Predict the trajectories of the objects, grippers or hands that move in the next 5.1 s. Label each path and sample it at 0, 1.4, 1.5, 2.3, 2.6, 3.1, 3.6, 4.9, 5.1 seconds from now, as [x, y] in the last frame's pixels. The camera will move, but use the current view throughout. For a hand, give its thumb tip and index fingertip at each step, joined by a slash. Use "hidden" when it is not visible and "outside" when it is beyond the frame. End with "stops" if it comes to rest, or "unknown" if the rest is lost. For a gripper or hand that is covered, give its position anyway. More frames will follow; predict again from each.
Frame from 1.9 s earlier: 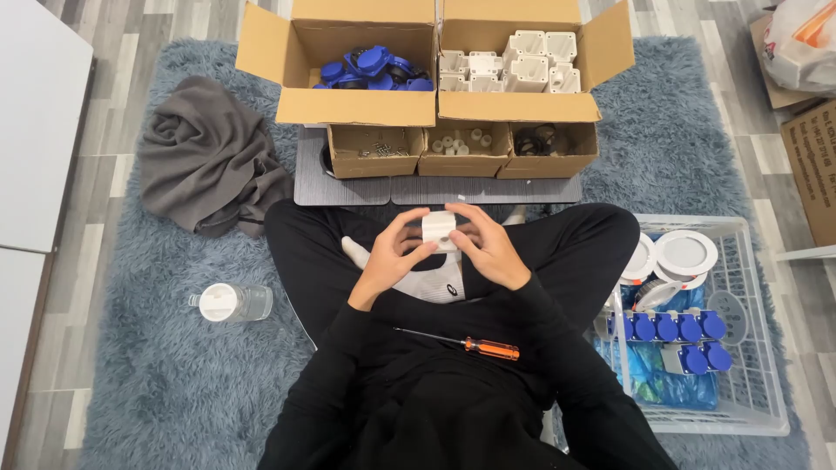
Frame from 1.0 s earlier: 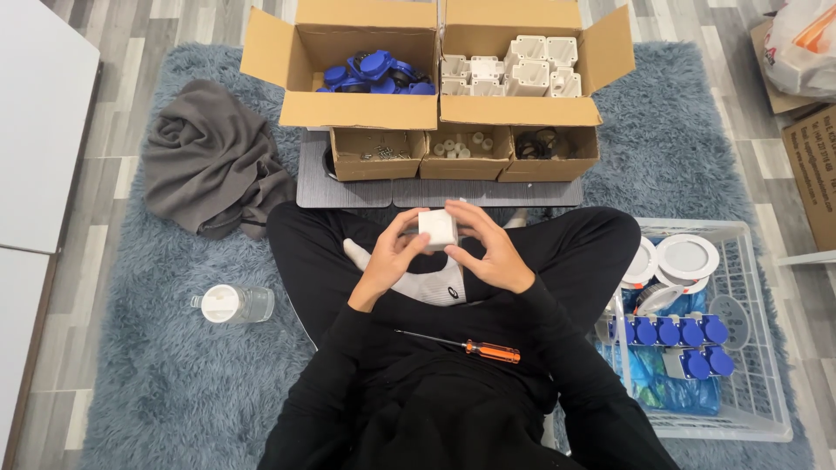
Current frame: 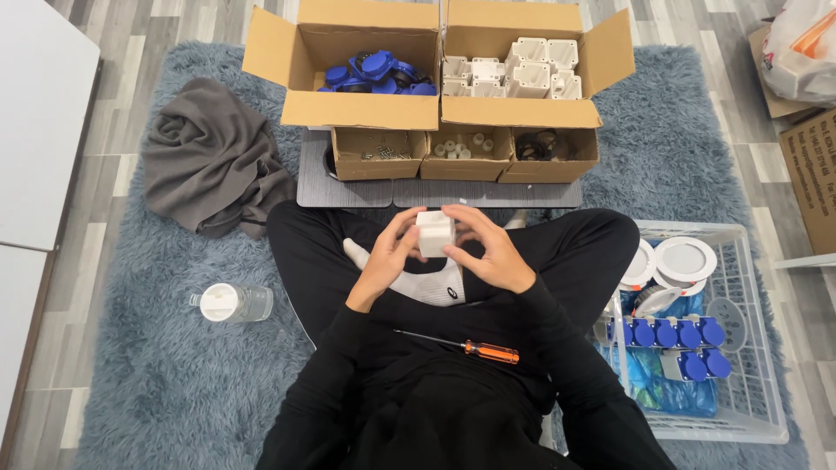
white plastic socket housing: [435, 234] [437, 230] [438, 231] [502, 51] [496, 60] [494, 56] [494, 63] stops
left hand: [416, 227]/[424, 208] [431, 239]/[428, 207] [435, 242]/[430, 207] [426, 250]/[424, 232] [427, 255]/[424, 238] [425, 257]/[423, 241] [426, 263]/[424, 248] [436, 273]/[434, 258] [436, 275]/[435, 261]
right hand: [445, 250]/[445, 211] [447, 254]/[447, 205] [448, 251]/[446, 206] [504, 67]/[514, 28] [491, 69]/[506, 31] [478, 58]/[512, 43] [598, 171]/[606, 144] [657, 361]/[705, 357] [670, 367]/[705, 359]

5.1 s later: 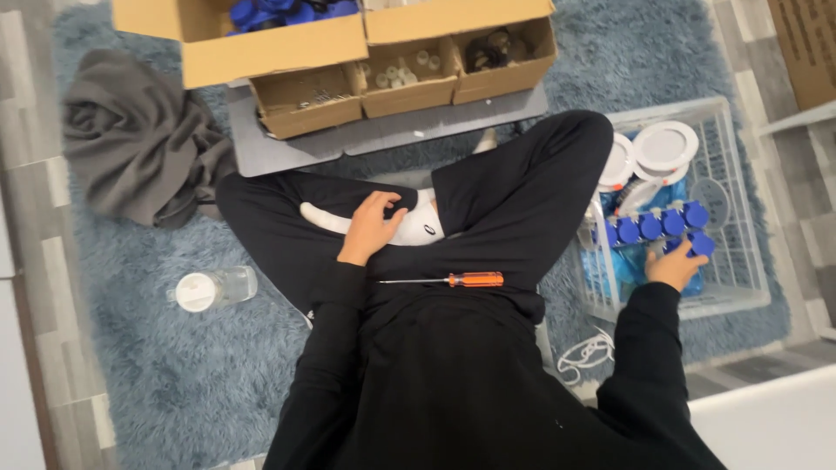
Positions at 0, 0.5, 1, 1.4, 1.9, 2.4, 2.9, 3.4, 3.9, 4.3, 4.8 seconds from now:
white socket with blue cap: [673, 248] [722, 250] [603, 128] [400, 143] [370, 139] [364, 132] [369, 132] [366, 134] stops
left hand: [402, 213]/[398, 199] [408, 207]/[404, 191] [408, 185]/[408, 169] [400, 163]/[383, 126] [376, 156]/[361, 125] [373, 141]/[367, 112] [371, 123]/[372, 111] [385, 118]/[365, 112] [379, 120]/[362, 125] [373, 129]/[369, 124] [384, 117]/[362, 118]
right hand: [653, 252]/[686, 238] [709, 253]/[746, 254] [596, 150]/[636, 122] [408, 164]/[419, 126] [411, 160]/[408, 137] [422, 136]/[420, 120] [380, 144]/[380, 104] stops

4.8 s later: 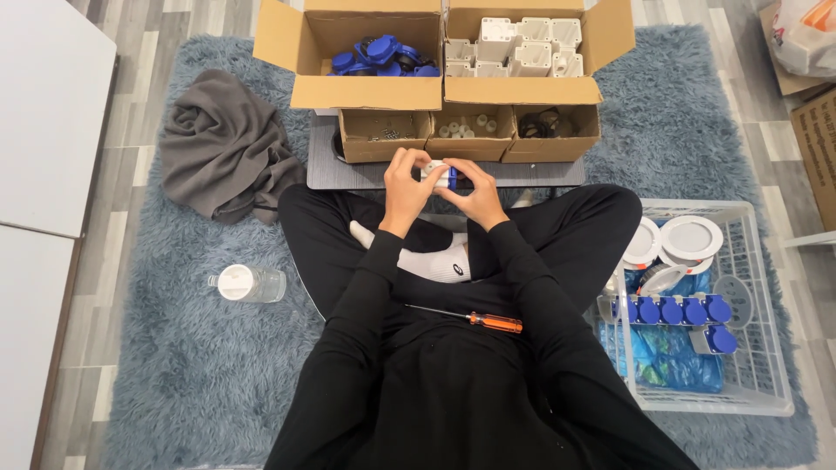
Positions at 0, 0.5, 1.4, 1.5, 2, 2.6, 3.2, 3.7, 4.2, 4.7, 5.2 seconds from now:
left hand: [447, 166]/[429, 163] [434, 169]/[448, 163] [477, 147]/[465, 144] [467, 165]/[458, 160] [457, 181]/[449, 167] stops
right hand: [436, 187]/[444, 160] [437, 186]/[445, 160] [434, 188]/[446, 164] [437, 187]/[448, 166] [487, 281]/[486, 271] [496, 196]/[504, 199] [497, 182]/[510, 187] stops

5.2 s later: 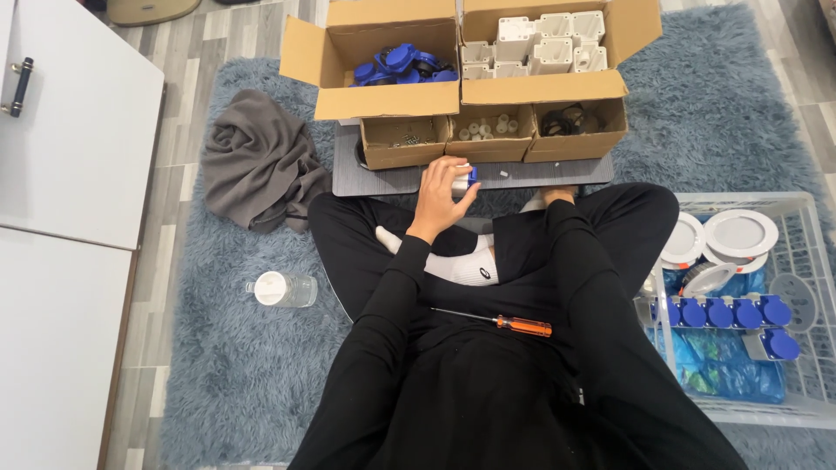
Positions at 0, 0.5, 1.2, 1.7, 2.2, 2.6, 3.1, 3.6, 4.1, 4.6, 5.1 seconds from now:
orange-handled screwdriver: [500, 320] [500, 320] [523, 302] [557, 209] [557, 202] [553, 197] stops
right hand: [530, 185]/[538, 187] [511, 231]/[514, 221] [542, 313]/[541, 298] [594, 211]/[591, 203] [588, 201]/[587, 195] [585, 192]/[583, 187] [580, 190]/[579, 192] [583, 184]/[568, 187] [581, 183]/[565, 186] [584, 178]/[567, 185] [579, 185]/[568, 184]

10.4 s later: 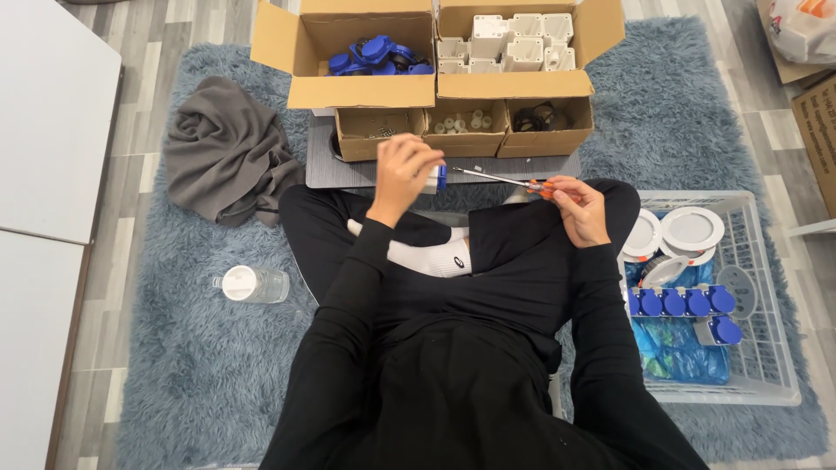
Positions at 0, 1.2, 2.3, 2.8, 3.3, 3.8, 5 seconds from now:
orange-handled screwdriver: [529, 184] [525, 182] [519, 187] stops
left hand: [446, 156]/[443, 154] [438, 187]/[442, 154] [445, 179]/[441, 176] [445, 180]/[442, 176] [444, 181]/[441, 175] [437, 185]/[440, 174] [439, 185]/[443, 168]
right hand: [556, 191]/[554, 184] [561, 183]/[553, 175] [551, 182]/[543, 178] [543, 182]/[537, 181] stops

